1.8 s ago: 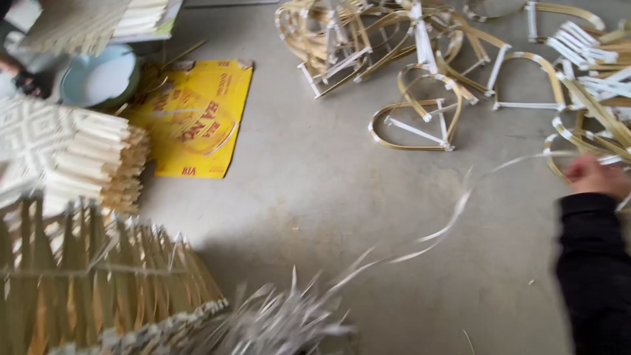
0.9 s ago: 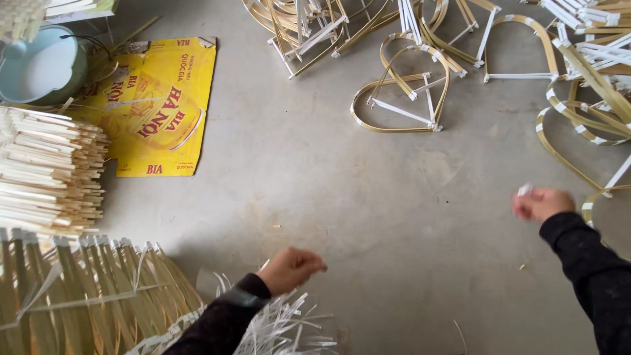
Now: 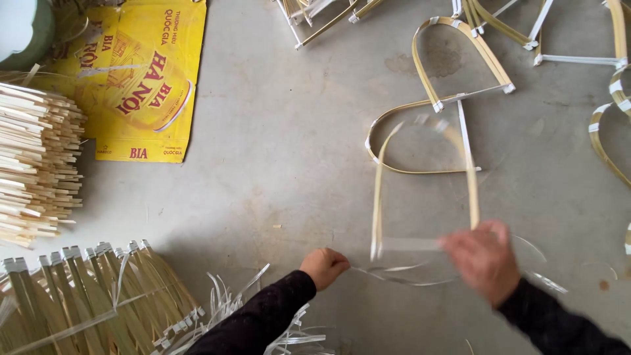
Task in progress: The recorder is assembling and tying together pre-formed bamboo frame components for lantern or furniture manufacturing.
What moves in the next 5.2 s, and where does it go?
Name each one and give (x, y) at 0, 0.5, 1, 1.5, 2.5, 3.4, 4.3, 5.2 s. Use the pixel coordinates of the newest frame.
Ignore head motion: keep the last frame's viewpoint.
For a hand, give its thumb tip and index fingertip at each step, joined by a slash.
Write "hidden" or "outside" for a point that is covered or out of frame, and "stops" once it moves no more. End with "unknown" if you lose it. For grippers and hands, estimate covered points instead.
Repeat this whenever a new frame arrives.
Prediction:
white plastic tying strip: (434, 276) (380, 275) stops
U-shaped bamboo frame: (426, 189) (380, 278) (389, 273) stops
U-shaped bamboo frame: (422, 136) (422, 136) (381, 263) (409, 248) (362, 279) (414, 285) (384, 274) (384, 274)
left hand: (346, 265)/(345, 264) (342, 270)/(335, 248) (320, 244)/(332, 246) (336, 270)/(328, 246) (323, 267)/(319, 240) (357, 282)/(360, 265) (354, 264)/(339, 222) (332, 252)/(325, 234)
right hand: (446, 250)/(440, 242) (418, 205)/(413, 183) (432, 283)/(423, 273) (455, 278)/(459, 260) (430, 252)/(427, 238) (461, 254)/(446, 235) (444, 130)/(452, 93) (441, 251)/(461, 215)

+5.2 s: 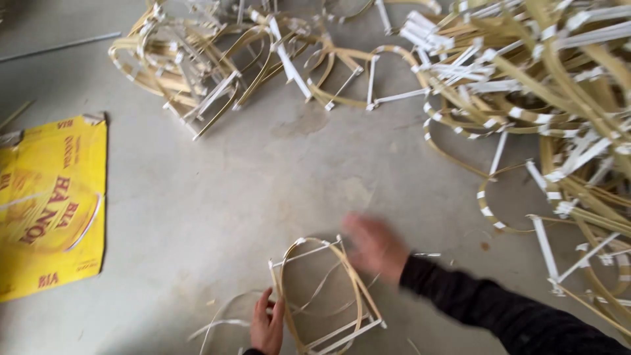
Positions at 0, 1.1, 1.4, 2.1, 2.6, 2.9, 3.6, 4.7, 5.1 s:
U-shaped bamboo frame: hidden hidden hidden (394, 185) (324, 190) (324, 188) (335, 307) (329, 310) (329, 310)
U-shaped bamboo frame: hidden hidden hidden (395, 248) (395, 248) (395, 248) (395, 248) (395, 248) (402, 212)
U-shaped bamboo frame: hidden hidden hidden (479, 156) (411, 181) (411, 181) (411, 181) (333, 306) (331, 304)
left hand: (280, 301)/(271, 288) (253, 314)/(245, 301) (256, 319)/(249, 305) (276, 335)/(270, 318) (295, 333)/(281, 311) (298, 328)/(283, 305) (281, 310)/(283, 299) (295, 310)/(279, 291) (295, 324)/(280, 290)

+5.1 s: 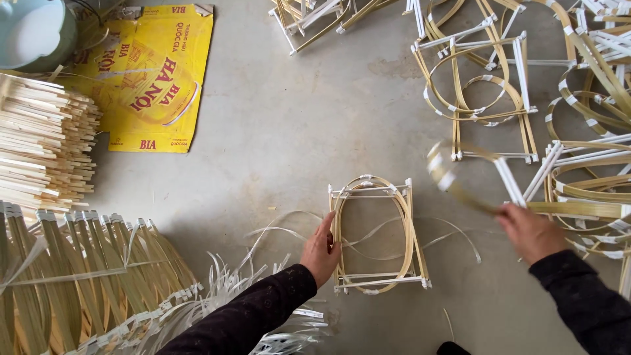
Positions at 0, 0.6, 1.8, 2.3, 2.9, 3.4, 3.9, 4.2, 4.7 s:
U-shaped bamboo frame: (461, 69) (461, 69) (461, 69) (461, 69) (423, 157) (376, 239) stops
U-shaped bamboo frame: (478, 182) (380, 238) (373, 238) hidden hidden hidden hidden hidden hidden
U-shaped bamboo frame: (483, 82) (483, 82) (481, 116) (377, 228) (377, 228) hidden hidden hidden hidden
U-shaped bamboo frame: hidden hidden (462, 52) (462, 52) (462, 52) (462, 52) (476, 124) (416, 191) (373, 242)
left hand: (337, 245)/(332, 211) (321, 210)/(327, 204) (333, 231)/(326, 203) (337, 228)/(329, 208) (333, 235)/(330, 211) (337, 231)/(325, 210) (335, 231)/(323, 203) (325, 223)/(317, 204) (332, 236)/(327, 213)
right hand: (500, 220)/(503, 212) (441, 247)/(431, 227) (523, 162)/(519, 159) (444, 139)/(455, 112) (425, 245)/(420, 235) (432, 197)/(434, 181) (473, 160)/(476, 152) (471, 189)/(473, 183) (427, 214)/(417, 201)

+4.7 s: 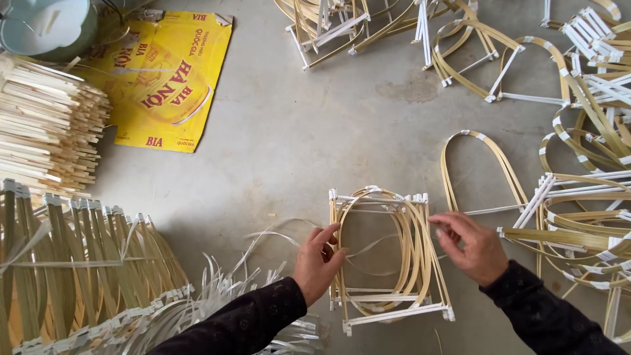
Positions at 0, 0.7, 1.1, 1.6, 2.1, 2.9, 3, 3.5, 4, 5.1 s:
U-shaped bamboo frame: (389, 258) (406, 255) (477, 314) outside outside outside outside outside outside outside
left hand: (343, 249)/(339, 225) (350, 230)/(351, 208) (389, 220)/(389, 204) outside outside outside outside outside outside outside
right hand: (438, 236)/(429, 222) (445, 223)/(444, 210) (464, 248)/(445, 235) outside outside outside outside outside outside outside

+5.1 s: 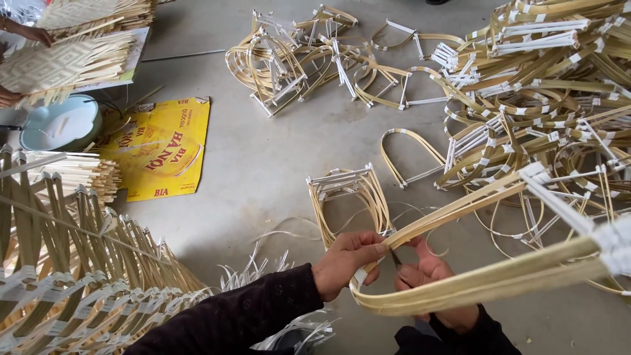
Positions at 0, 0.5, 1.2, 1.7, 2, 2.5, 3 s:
U-shaped bamboo frame: (488, 247) (488, 256) (425, 227) (434, 259) (418, 266) (418, 284) (442, 293)
dark-bladed knife: (402, 271) (409, 276) (415, 300) (428, 299) (443, 303) (455, 307) (416, 279)
left hand: (384, 247)/(390, 253) (381, 251)/(386, 254) (378, 250)/(389, 256) (370, 272)/(380, 277) (357, 272)/(365, 280) (352, 291)/(359, 298) (370, 282)/(376, 293)
right hand: (403, 268)/(392, 237) (408, 267)/(398, 241) (400, 271)/(391, 247) (423, 277)/(419, 295) (435, 278)/(427, 283) (448, 279)/(436, 260) (439, 286)/(413, 262)

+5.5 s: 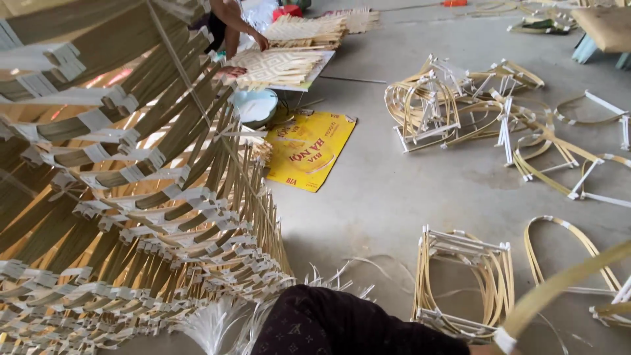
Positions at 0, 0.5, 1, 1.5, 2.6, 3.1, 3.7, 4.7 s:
U-shaped bamboo frame: (570, 258) (570, 258) (570, 258) (570, 258) (559, 237) (476, 254) (498, 244) (469, 268)
U-shaped bamboo frame: hidden hidden (533, 293) (508, 248) (478, 237) (478, 237) hidden hidden

